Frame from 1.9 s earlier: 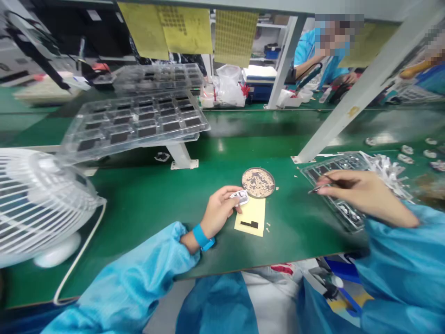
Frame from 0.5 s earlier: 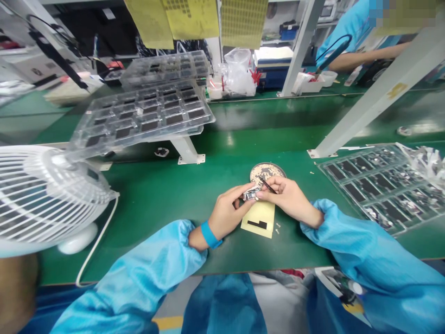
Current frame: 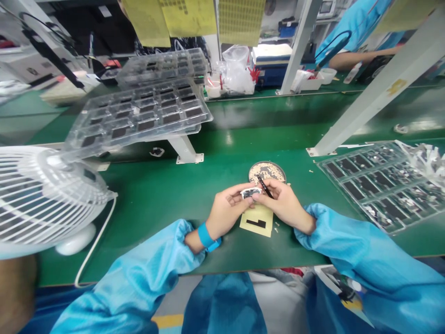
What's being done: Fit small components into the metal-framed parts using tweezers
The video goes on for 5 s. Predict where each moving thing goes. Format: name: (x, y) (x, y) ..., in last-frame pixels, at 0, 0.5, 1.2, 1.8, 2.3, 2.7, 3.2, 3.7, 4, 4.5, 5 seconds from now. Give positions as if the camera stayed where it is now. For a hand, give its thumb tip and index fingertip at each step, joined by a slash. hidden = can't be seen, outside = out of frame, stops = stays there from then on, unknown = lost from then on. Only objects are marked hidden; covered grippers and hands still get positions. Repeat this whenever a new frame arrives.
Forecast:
black tweezers: (265, 186) (265, 189) (266, 186) (266, 194) (266, 196) (284, 174) (296, 165) (308, 146) (313, 149) (280, 186) (268, 201)
small white housing frame: (250, 192) (253, 196) (253, 196) (248, 198) (246, 199) (242, 189) (225, 165) (210, 145) stops
small white housing frame: hidden hidden hidden hidden hidden hidden hidden hidden (290, 134) (236, 188) (245, 206)
small dark screen module: (252, 193) (255, 197) (253, 198) (249, 197) (249, 199) (244, 188) hidden hidden hidden hidden hidden
left hand: (257, 200)/(256, 186) (256, 203)/(257, 186) (257, 201)/(261, 193) (250, 201)/(256, 193) (250, 203)/(257, 194) (244, 193)/(246, 182) (251, 144)/(242, 129) (318, 137)/(323, 133) (289, 141)/(295, 131) (252, 184)/(247, 188) (251, 205)/(251, 201)
right hand: (252, 198)/(256, 191) (252, 201)/(259, 197) (249, 199)/(261, 198) (258, 197)/(254, 194) (257, 202)/(254, 199) (276, 175)/(274, 175) (288, 165)/(287, 167) (303, 150)/(308, 164) (307, 148)/(304, 155) (270, 194)/(271, 191) (258, 212)/(257, 208)

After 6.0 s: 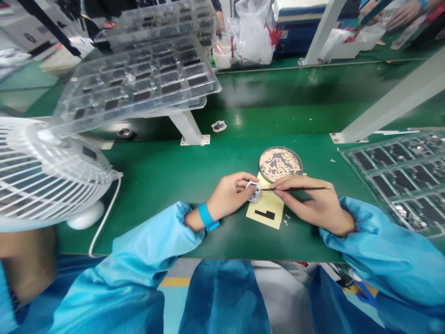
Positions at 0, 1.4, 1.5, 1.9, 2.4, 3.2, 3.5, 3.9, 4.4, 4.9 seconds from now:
black tweezers: (296, 188) (281, 189) (285, 186) (297, 188) (298, 189) (296, 190) (296, 180) (292, 178) (297, 186) (290, 174)
left hand: (258, 188)/(259, 183) (257, 188)/(261, 182) (257, 189)/(261, 182) (261, 191)/(264, 182) (264, 192)/(265, 182) (266, 191)/(266, 179) (265, 191)/(266, 178) stops
right hand: (279, 195)/(277, 190) (275, 196)/(276, 193) (279, 191)/(280, 188) (280, 193)/(279, 190) (279, 193)/(278, 190) (279, 194)/(277, 189) (279, 185)/(281, 180) (278, 184)/(282, 180) (277, 191)/(281, 184) (277, 176)/(279, 174)

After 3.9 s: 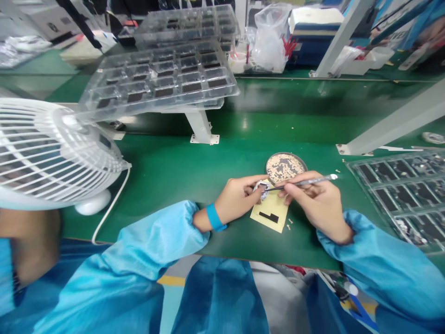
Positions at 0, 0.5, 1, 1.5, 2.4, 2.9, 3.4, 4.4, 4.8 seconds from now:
black tweezers: (300, 183) (305, 191) (298, 179) (375, 188) (376, 193) (285, 178) (287, 174) (289, 176) (316, 177)
small white housing frame: (262, 189) (265, 192) (263, 190) (258, 184) (263, 190) (261, 177) (264, 179) (267, 181) (267, 181)
small dark screen module: hidden hidden hidden hidden (347, 191) (263, 180) (265, 180) stops
left hand: (264, 191)/(268, 177) (273, 192)/(272, 180) (264, 192)/(271, 180) (271, 189)/(264, 169) (270, 180)/(267, 183) (255, 186)/(264, 167) (265, 190)/(266, 168) (271, 192)/(269, 170) (271, 191)/(268, 171)
right hand: (286, 187)/(290, 184) (284, 195)/(289, 188) (285, 180)/(287, 179) (387, 169)/(360, 185) (361, 200)/(359, 194) (270, 184)/(273, 190) (273, 180)/(279, 193) (272, 184)/(275, 176) (311, 166)/(298, 179)

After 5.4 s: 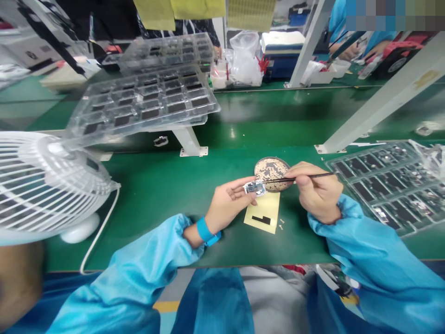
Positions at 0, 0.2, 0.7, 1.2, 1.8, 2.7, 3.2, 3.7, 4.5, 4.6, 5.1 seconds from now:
black tweezers: (298, 177) (296, 178) (289, 169) (273, 182) (272, 183) (269, 182) (270, 190) (285, 174) (292, 164) (291, 165) (315, 146)
small white housing frame: (254, 187) (255, 189) (256, 192) (254, 188) (253, 187) (254, 188) (250, 190) (251, 191) (214, 129) stops
left hand: (259, 195)/(257, 178) (260, 196)/(257, 179) (260, 200)/(258, 181) (259, 196)/(257, 179) (259, 196)/(257, 179) (260, 194)/(261, 185) (252, 195)/(259, 186) (250, 194)/(257, 185) (240, 156)/(237, 142) (240, 158)/(240, 147) (297, 137)/(300, 131)
right hand: (298, 176)/(287, 176) (293, 173)/(284, 176) (283, 162)/(282, 177) (261, 190)/(259, 179) (258, 190)/(259, 179) (251, 191)/(264, 192) (261, 194)/(258, 189) (272, 179)/(272, 180) (283, 164)/(282, 167) (282, 164)/(281, 166) (308, 144)/(305, 151)

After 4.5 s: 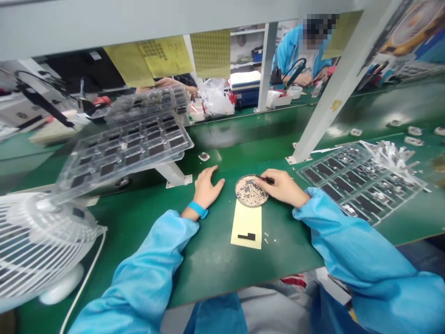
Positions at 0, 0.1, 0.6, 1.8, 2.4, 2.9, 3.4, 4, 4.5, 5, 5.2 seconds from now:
black tweezers: (266, 179) (265, 180) (279, 162) (255, 201) (247, 213) (256, 210) (256, 209) (257, 210) (261, 203) (256, 203) (266, 196)
small white housing frame: hidden hidden hidden (229, 213) (231, 224) (232, 223) (231, 223) (232, 220) (233, 218) (231, 216) (227, 213)
left hand: (222, 179)/(218, 166) (223, 181)/(221, 171) (266, 155)/(268, 149) (233, 206)/(235, 203) (232, 222)/(240, 219) (231, 221)/(238, 216) (232, 220)/(237, 215) (232, 219)/(237, 212) (233, 214)/(240, 206) (230, 210)/(238, 205) (229, 207)/(234, 201)
right hand: (257, 181)/(259, 183) (257, 181)/(257, 182) (271, 161)/(272, 167) (246, 207)/(249, 204) (240, 223)/(242, 222) (245, 217)/(244, 214) (246, 216)/(245, 213) (245, 219)/(243, 215) (248, 212)/(249, 206) (247, 209)/(251, 207) (266, 186)/(266, 200)

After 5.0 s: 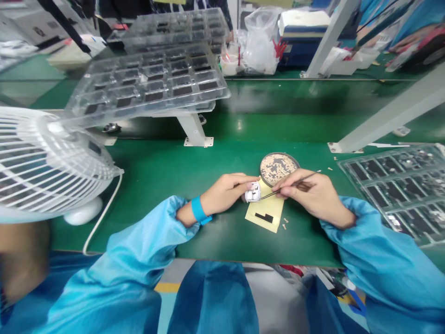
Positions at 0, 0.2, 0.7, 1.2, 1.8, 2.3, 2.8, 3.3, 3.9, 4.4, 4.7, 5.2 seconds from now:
black tweezers: (291, 186) (311, 181) (420, 211) (407, 194) (281, 178) (279, 178) (281, 177) (280, 176) (283, 178) (280, 182) (281, 185) (285, 184)
small white housing frame: (252, 191) (249, 187) (249, 187) (252, 191) (252, 180) (256, 182) stops
small dark screen module: hidden hidden (403, 225) (379, 195) (257, 180) (258, 184) (257, 182) (257, 182) (259, 184) (259, 192) (260, 198) (260, 192)
left hand: (254, 185)/(262, 182) (253, 181)/(258, 177) (260, 186)/(253, 183) (260, 182)/(255, 184) (248, 172)/(255, 171) (256, 185)/(260, 174) (258, 188)/(260, 173) (257, 189)/(261, 171) (252, 177)/(257, 169) (252, 182)/(259, 172) (254, 182)/(259, 171) (257, 185)/(262, 173)
right hand: (279, 189)/(282, 188) (319, 168)/(306, 184) (396, 211)/(406, 216) (381, 200)/(374, 190) (263, 187)/(265, 192) (263, 187)/(271, 198) (262, 185)/(269, 191) (263, 185)/(264, 189) (266, 189)/(269, 195) (265, 194)/(267, 199) (266, 199)/(268, 202) (267, 198)/(270, 199)

